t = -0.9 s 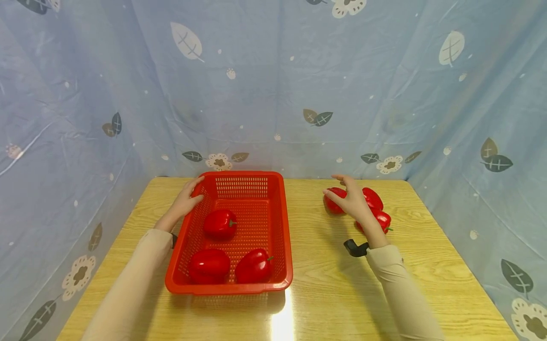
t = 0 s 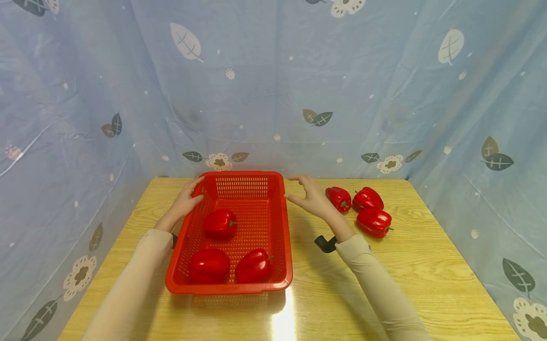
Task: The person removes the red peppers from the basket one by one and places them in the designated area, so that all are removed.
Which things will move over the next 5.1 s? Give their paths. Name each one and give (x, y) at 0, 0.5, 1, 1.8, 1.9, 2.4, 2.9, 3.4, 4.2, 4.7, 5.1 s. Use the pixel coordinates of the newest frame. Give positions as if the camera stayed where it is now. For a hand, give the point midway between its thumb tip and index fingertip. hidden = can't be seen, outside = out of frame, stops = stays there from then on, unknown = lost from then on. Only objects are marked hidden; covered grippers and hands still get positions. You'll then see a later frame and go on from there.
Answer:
right hand: (288, 188) (271, 188) (258, 189) (243, 192) (241, 195) (234, 203) (227, 211) (222, 216) (219, 221) (221, 219) (225, 214)

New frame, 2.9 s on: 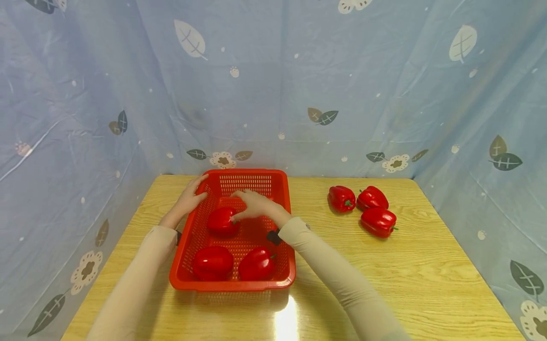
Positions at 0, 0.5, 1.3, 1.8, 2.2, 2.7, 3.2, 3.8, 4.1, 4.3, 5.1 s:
red bell pepper: (223, 222) (224, 221) (224, 220) (225, 219) (228, 214) (235, 207) (242, 200) (255, 193) (263, 190) (269, 189) (294, 188)
right hand: (231, 209) (226, 214) (223, 219) (225, 217) (229, 212) (237, 205) (245, 197) (260, 190) (269, 188) (275, 188) (301, 186)

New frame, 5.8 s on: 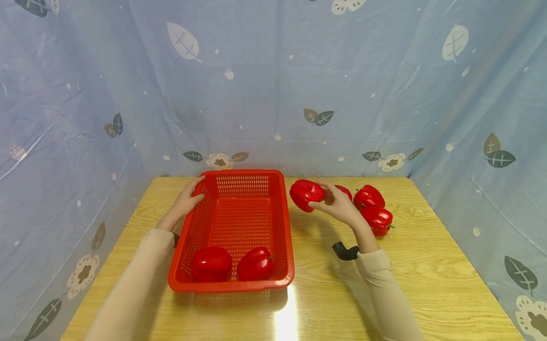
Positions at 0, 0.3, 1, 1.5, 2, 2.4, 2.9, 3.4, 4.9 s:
red bell pepper: (307, 195) (314, 200) (328, 213) (337, 220) (341, 221) stops
right hand: (314, 194) (322, 199) (336, 212) (344, 218) (349, 219) (350, 218) (349, 214) (340, 204) (291, 204)

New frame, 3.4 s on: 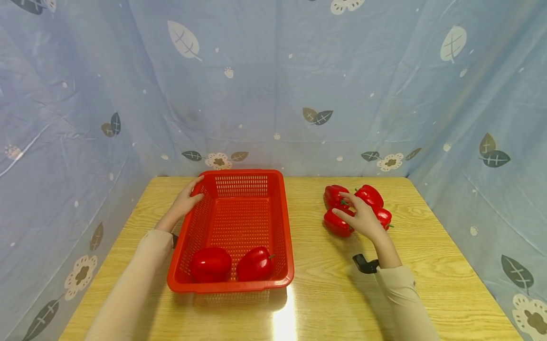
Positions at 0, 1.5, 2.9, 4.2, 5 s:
right hand: (339, 203) (290, 204) (250, 233) (250, 265) (251, 266)

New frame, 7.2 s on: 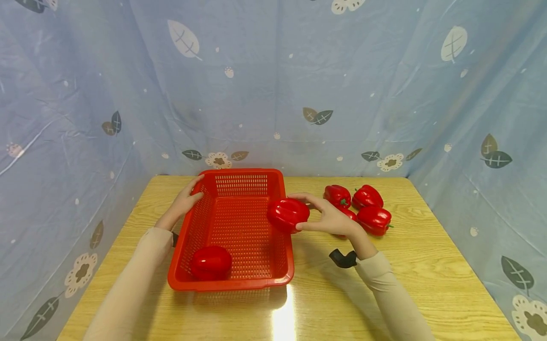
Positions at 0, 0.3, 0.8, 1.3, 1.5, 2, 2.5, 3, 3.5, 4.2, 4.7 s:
red bell pepper: (288, 215) (297, 216) (313, 220) (327, 223) (333, 224) (347, 230) (361, 237) (374, 243) (379, 246) stops
right hand: (295, 212) (304, 213) (322, 216) (336, 221) (341, 223) (355, 228) (369, 234) (382, 240) (389, 243) (393, 241) (394, 232)

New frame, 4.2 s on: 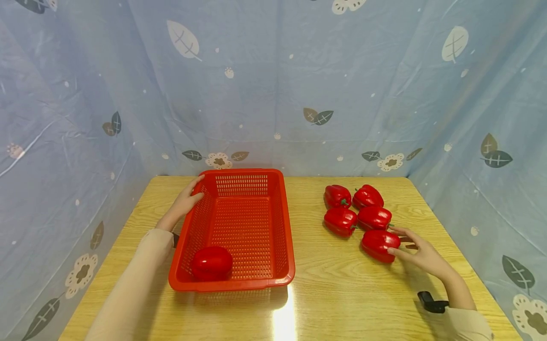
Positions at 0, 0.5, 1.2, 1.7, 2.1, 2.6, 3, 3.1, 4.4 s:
right hand: (394, 240) (395, 231) (373, 216) (358, 213) (343, 213) (327, 211) (315, 211) (311, 210) (259, 215)

